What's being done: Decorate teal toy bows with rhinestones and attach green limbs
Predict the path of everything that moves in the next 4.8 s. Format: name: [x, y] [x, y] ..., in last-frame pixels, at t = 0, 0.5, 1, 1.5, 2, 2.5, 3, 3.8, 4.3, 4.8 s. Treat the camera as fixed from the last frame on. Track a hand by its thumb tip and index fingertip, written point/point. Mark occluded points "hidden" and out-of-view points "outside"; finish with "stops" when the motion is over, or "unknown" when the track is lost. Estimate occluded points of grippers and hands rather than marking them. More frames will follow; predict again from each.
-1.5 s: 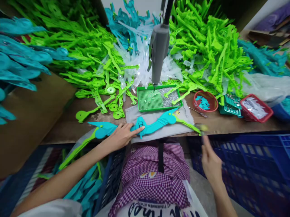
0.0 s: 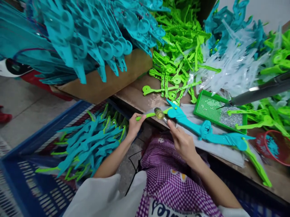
teal toy bow with green limbs: [206, 131] [206, 129] [209, 125] [214, 125] [220, 122] [226, 118] [223, 117] [226, 116] [252, 131] [124, 158]
small black-handled mallet: [167, 121] [181, 96] [185, 110] stops
left hand: [145, 116]/[143, 118] [142, 117]/[139, 115] [148, 97]/[143, 98] [151, 99]/[144, 91] [220, 119]/[211, 112] unknown
right hand: [171, 131]/[166, 120] [181, 97]/[177, 90] [235, 155]/[234, 145] [234, 135]/[230, 127] [250, 143]/[264, 135] [274, 144]/[282, 136] [275, 141]/outside [277, 139]/[284, 127] unknown

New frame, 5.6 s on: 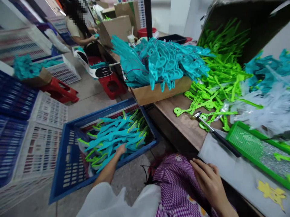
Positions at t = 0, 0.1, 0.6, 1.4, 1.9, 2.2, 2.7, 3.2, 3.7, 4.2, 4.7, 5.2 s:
teal bow body shell: hidden hidden [142, 58] [215, 48] [238, 123] [232, 122] [236, 121] [247, 142] outside outside outside outside
thin red wire: hidden hidden hidden hidden [225, 116] [205, 114] [177, 101] [186, 123] [233, 152] outside outside outside
left hand: [133, 137]/[132, 134] [135, 127]/[135, 124] [154, 65]/[146, 58] [211, 126]/[213, 112] [217, 176]/[229, 166] [198, 118]/[196, 116] [178, 81]/[176, 83] [180, 102]/[175, 97] outside [281, 187]/[272, 178] [283, 189]/[272, 179] [274, 184]/[269, 177]
right hand: [197, 173]/[191, 164] [207, 181]/[201, 171] [225, 185]/[222, 174] outside/[287, 134] [256, 155]/[241, 145] [249, 144]/[236, 138] [240, 138]/[221, 143] [262, 172]/[251, 166] outside outside outside outside

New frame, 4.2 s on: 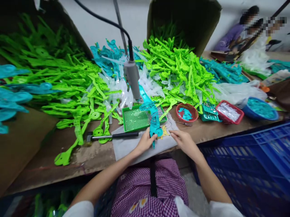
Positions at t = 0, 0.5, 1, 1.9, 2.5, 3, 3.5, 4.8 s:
teal bow body shell: [150, 107] [151, 105] [152, 104] [153, 105] [154, 106] [154, 105] [169, 112] [150, 102]
thin red wire: [169, 124] [173, 125] [173, 125] [166, 119] [160, 117] [161, 117] [154, 127] [154, 118]
left hand: [157, 134]/[156, 131] [158, 134]/[156, 131] [157, 134]/[156, 131] [157, 134]/[156, 128] [157, 135]/[157, 128] [157, 135]/[157, 129] [142, 138]/[147, 125] [148, 134]/[147, 128]
right hand: [171, 132]/[168, 130] [206, 105]/[206, 104] [211, 102]/[210, 103] [164, 119]/[161, 115] [159, 120]/[156, 117] [161, 119]/[158, 117] [158, 127]/[158, 127] [152, 120]/[150, 119]

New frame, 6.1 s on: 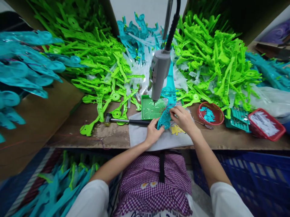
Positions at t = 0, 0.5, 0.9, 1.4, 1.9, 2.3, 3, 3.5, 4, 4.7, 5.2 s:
teal bow body shell: [169, 92] [168, 95] [168, 95] [167, 93] [167, 93] [163, 96] [164, 95] [166, 95] [170, 92] [196, 134] [198, 152]
thin red wire: [171, 110] [174, 124] [176, 125] [176, 125] [168, 109] [171, 123] [165, 110] [166, 108] hidden hidden [204, 139]
left hand: [163, 126]/[163, 119] [163, 125]/[162, 119] [163, 124]/[162, 119] [163, 124]/[162, 119] [163, 124]/[162, 119] [161, 123]/[159, 118] [161, 123]/[160, 118] [161, 124]/[161, 119] [163, 125]/[164, 123] [174, 157]/[189, 164] [184, 148]/[196, 145]
right hand: [171, 112]/[168, 113] [175, 129]/[174, 127] [177, 129]/[176, 128] [177, 128]/[177, 129] [170, 111]/[166, 107] [171, 126]/[171, 125] [165, 109]/[164, 110] [168, 109]/[167, 110] [174, 121]/[176, 108] [207, 162]/[212, 143] [218, 178]/[213, 153]

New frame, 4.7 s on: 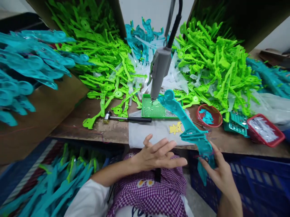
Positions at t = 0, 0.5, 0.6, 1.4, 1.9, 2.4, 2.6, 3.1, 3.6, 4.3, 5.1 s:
teal bow body shell: [193, 134] [193, 151] [185, 150] [153, 131] [152, 130] [152, 129] [152, 129] [152, 129] [151, 129] [154, 131] [154, 131]
thin red wire: hidden [196, 133] [196, 133] [179, 136] [172, 137] [167, 133] [167, 134] [168, 135] [176, 142] [185, 142] [181, 141]
left hand: [169, 153]/[182, 158] [179, 145]/[191, 143] [172, 144]/[180, 141] [156, 141]/[156, 124] [167, 136]/[168, 134] [167, 132]/[167, 131] [168, 136]/[167, 133] [166, 136]/[167, 134] [173, 128]/[175, 119] [183, 142]/[184, 140] [174, 142]/[171, 143]
right hand: [202, 161]/[208, 143] [211, 178]/[208, 154] [214, 180]/[200, 146] [190, 133]/[183, 143] [173, 140]/[173, 133] [169, 136]/[166, 133] [169, 138]/[167, 135] [170, 140]/[168, 137] [171, 158]/[168, 151] [186, 146]/[185, 141] [191, 141]/[190, 143]

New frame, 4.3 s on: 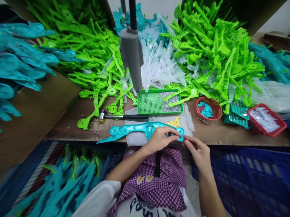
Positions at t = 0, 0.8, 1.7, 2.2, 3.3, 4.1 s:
thin red wire: [182, 137] [178, 137] [169, 145] [175, 145] hidden hidden
left hand: [180, 137]/[181, 135] [171, 137]/[168, 139] [152, 143]/[153, 142] [105, 125]/[107, 125] [140, 139]/[139, 134] [142, 128]/[141, 131]
right hand: [184, 140]/[183, 136] [188, 136]/[188, 137] [211, 147]/[212, 146] [220, 169]/[220, 173] [158, 128]/[158, 129] [158, 131]/[159, 134]

